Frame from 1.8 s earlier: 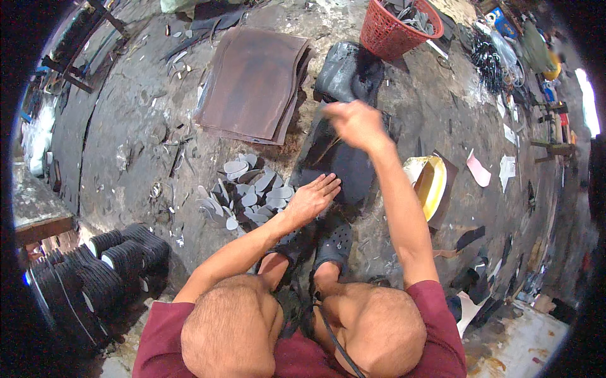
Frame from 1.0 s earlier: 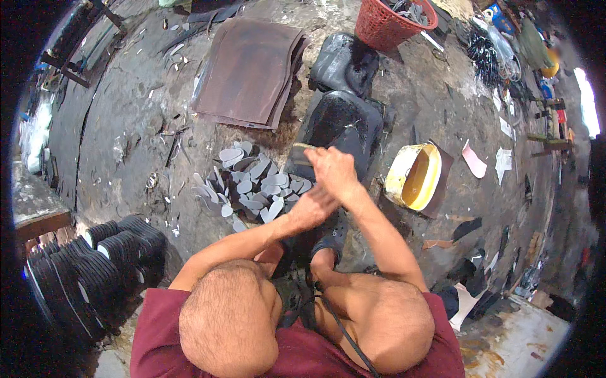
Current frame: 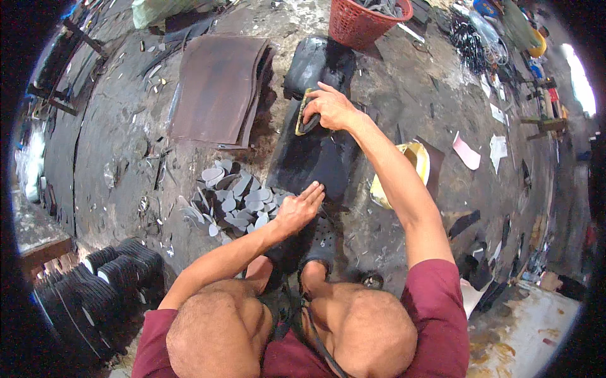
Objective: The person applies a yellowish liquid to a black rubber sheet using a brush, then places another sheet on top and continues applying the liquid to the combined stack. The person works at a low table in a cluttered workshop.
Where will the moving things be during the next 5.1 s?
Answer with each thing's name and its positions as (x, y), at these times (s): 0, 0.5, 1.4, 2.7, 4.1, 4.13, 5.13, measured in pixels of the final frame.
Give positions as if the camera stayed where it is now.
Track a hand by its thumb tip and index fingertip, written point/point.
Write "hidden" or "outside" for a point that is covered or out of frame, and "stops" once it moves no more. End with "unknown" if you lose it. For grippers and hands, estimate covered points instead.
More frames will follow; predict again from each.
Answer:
flat dark glue spreader: (307, 113) (353, 139) (336, 175) (308, 169) (416, 189) (418, 189) (416, 166)
black rubber sheet: (314, 153) (314, 153) (314, 153) (314, 153) (337, 79) (339, 73) (321, 68)
left hand: (309, 205)/(322, 191) (306, 204)/(321, 190) (283, 175)/(288, 162) (273, 188)/(274, 170) (322, 90)/(316, 78) (321, 83)/(317, 73) (299, 199)/(300, 201)
right hand: (321, 119)/(305, 121) (367, 152)/(353, 138) (345, 186)/(341, 174) (325, 180)/(310, 167) (410, 194)/(422, 181) (412, 194)/(424, 181) (412, 172)/(425, 164)

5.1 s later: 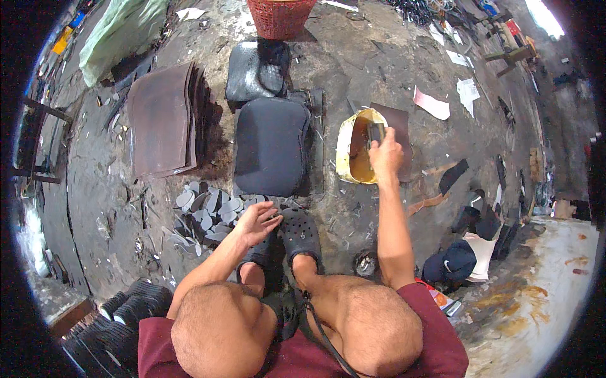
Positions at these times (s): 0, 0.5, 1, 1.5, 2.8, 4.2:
flat dark glue spreader: (377, 135) (404, 185) (333, 89) (271, 120) (243, 185) (293, 114)
left hand: (268, 202)/(273, 204) (262, 173)/(273, 188) (267, 194)/(268, 175) (269, 201)/(274, 184) (302, 234)/(314, 221) (284, 201)/(293, 185)
right hand: (374, 143)/(385, 131) (409, 184)/(412, 166) (343, 95)/(348, 76) (273, 117)/(279, 100) (255, 189)/(245, 183) (316, 110)/(301, 106)

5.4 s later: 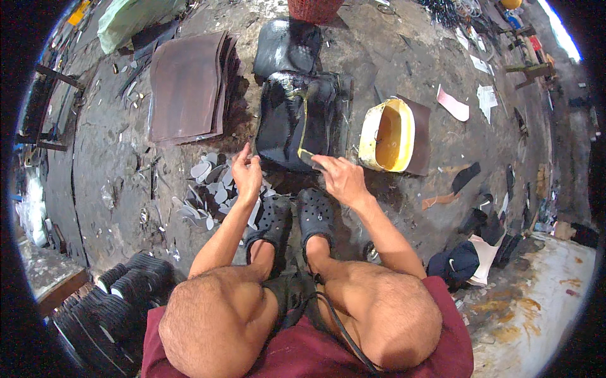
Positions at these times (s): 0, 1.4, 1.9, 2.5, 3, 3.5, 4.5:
flat dark glue spreader: (311, 159) (294, 165) (297, 173) (384, 116) (404, 118) (318, 75) (294, 73)
black rubber sheet: (295, 123) (295, 123) (295, 123) (306, 95) (299, 54) (285, 48) (285, 48)
left hand: (257, 157)/(250, 143) (259, 165)/(257, 152) (260, 167)/(258, 149) (297, 117)/(289, 104) (271, 57)/(260, 58) (283, 170)/(289, 149) (284, 184)/(294, 165)
right hand: (325, 171)/(317, 156) (304, 174)/(286, 164) (308, 185)/(289, 175) (378, 120)/(388, 105) (388, 123)/(398, 106) (327, 87)/(325, 70) (294, 82)/(297, 72)

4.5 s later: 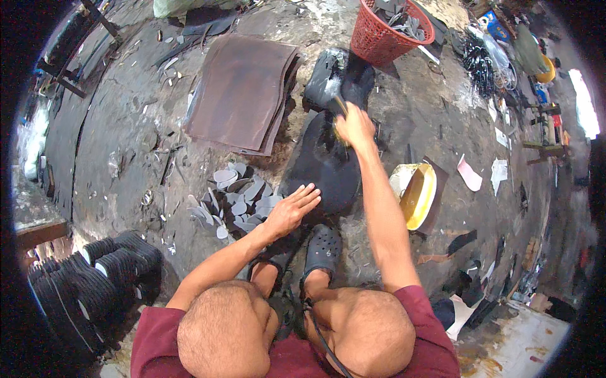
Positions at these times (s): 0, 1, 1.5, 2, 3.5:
flat dark glue spreader: (340, 110) (304, 153) (284, 193) (371, 110) (365, 162)
left hand: (301, 213)/(316, 198) (314, 211)/(326, 193) (330, 247)/(343, 237) (320, 213)/(329, 199) (312, 204)/(328, 193)
right hand: (337, 119)/(343, 109) (313, 163)/(302, 154) (295, 202)/(293, 193) (376, 126)/(368, 109) (367, 165)/(372, 152)

